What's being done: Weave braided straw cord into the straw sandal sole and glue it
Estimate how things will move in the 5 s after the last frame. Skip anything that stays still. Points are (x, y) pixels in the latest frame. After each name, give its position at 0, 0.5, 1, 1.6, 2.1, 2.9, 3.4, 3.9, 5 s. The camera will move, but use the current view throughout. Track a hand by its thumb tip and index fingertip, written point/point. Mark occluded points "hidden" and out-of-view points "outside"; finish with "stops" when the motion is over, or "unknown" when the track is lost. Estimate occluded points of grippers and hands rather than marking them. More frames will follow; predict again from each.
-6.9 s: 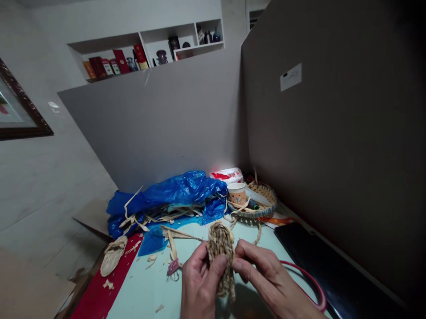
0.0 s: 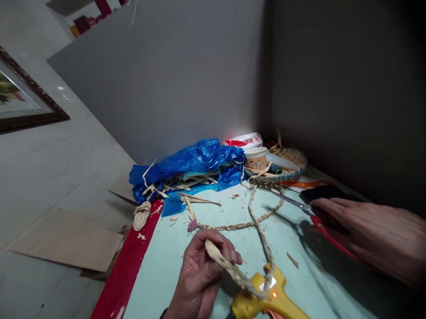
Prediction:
woven straw sandal sole with braided cord: (225, 264) (214, 251) (221, 251) (231, 253) (240, 259) (246, 265) (244, 262) (242, 254) (239, 262)
left hand: (226, 260)/(220, 242) (200, 227)/(197, 223) (203, 229)/(199, 229) (221, 240)/(218, 221) (236, 274)/(234, 238) (232, 274)/(240, 245) (240, 277)/(242, 243) (197, 223)/(207, 215) (236, 259)/(234, 245)

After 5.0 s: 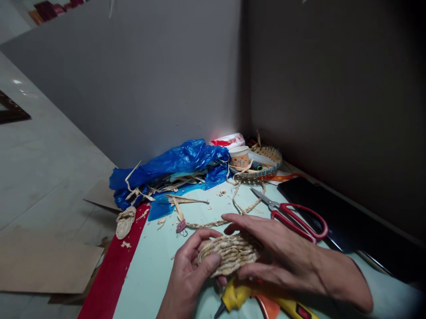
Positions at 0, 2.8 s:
left hand: (224, 251)/(222, 238) (215, 244)/(216, 240)
right hand: (239, 272)/(223, 222) (237, 229)/(239, 239)

